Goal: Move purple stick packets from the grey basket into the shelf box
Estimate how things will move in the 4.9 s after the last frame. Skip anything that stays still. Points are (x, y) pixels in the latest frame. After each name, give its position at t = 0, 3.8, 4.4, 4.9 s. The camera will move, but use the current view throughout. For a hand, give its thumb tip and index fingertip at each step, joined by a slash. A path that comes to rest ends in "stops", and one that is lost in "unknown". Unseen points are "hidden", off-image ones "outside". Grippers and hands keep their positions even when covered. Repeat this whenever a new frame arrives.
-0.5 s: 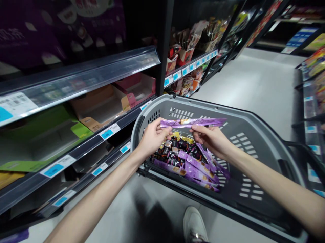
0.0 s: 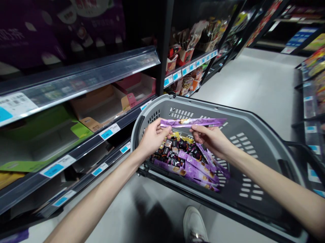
right hand: (192, 126)/(190, 131) (186, 118)/(187, 116) (200, 154)/(199, 142) (194, 164)/(189, 155)

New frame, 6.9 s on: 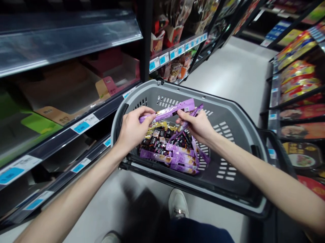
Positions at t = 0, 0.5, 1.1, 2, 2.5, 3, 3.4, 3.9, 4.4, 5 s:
purple stick packet: (168, 112) (166, 110) (167, 104) (170, 120) (170, 122) (167, 120) (164, 126) (162, 128) (163, 131) (163, 132)
left hand: (154, 116)/(155, 115) (144, 115)/(149, 106) (148, 113)/(151, 106) (162, 129)/(165, 128) (165, 140)/(166, 131) (165, 137)/(163, 130) (164, 128)/(162, 125) (163, 126)/(162, 125) (164, 122)/(161, 120) (165, 127)/(163, 125)
right hand: (178, 112)/(178, 114) (181, 107)/(178, 111) (177, 113)/(179, 108) (175, 115)/(176, 121) (176, 114)/(176, 117) (168, 129)/(170, 125) (166, 133)/(166, 130) (165, 132)/(165, 130) (165, 130)/(164, 128) (167, 130)/(168, 130)

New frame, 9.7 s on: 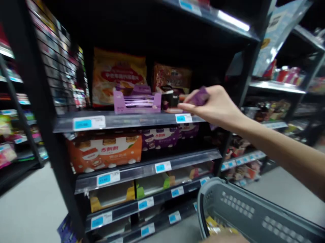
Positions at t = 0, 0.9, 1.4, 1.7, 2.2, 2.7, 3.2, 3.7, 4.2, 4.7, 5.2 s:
purple stick packet: (200, 99) (274, 241) (273, 237) (272, 235) (272, 232) (254, 217) (251, 217) (250, 217) (251, 218) (251, 218) (255, 223)
right hand: (172, 106)/(176, 106) (273, 232)/(268, 229) (280, 229)/(270, 229) (274, 236)/(271, 236) (290, 229)/(285, 234) (287, 231)/(280, 230) (286, 230)/(277, 230) (285, 231)/(278, 232) (285, 231)/(280, 234) (285, 232)/(286, 237) (282, 238)/(285, 231)

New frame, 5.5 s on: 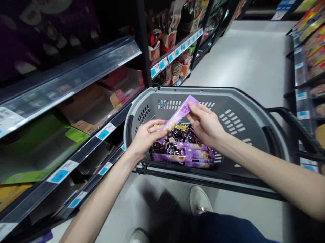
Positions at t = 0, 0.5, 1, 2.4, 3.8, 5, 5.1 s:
purple stick packet: (177, 117) (176, 130) (174, 132) (165, 119) (165, 119) (167, 126) (166, 127)
left hand: (169, 132)/(166, 122) (176, 160)/(179, 151) (173, 159)/(178, 144) (164, 126)/(164, 128) (165, 128)/(163, 128) stops
right hand: (187, 105)/(189, 104) (181, 112)/(182, 110) (174, 120)/(173, 120) (166, 135)/(165, 128) (166, 131)/(166, 129) (166, 133)/(168, 131) (167, 135)/(168, 133)

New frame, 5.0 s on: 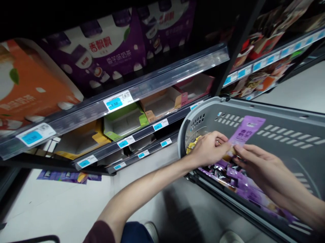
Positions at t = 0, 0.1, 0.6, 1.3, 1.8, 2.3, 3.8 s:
purple stick packet: (238, 140) (236, 141) (237, 143) (233, 145) (231, 148) (228, 150) hidden
left hand: (233, 144)/(228, 143) (234, 143)/(228, 142) (235, 144)/(230, 143) (235, 141)/(233, 140) (234, 140)/(233, 139) (242, 141)/(234, 141) unknown

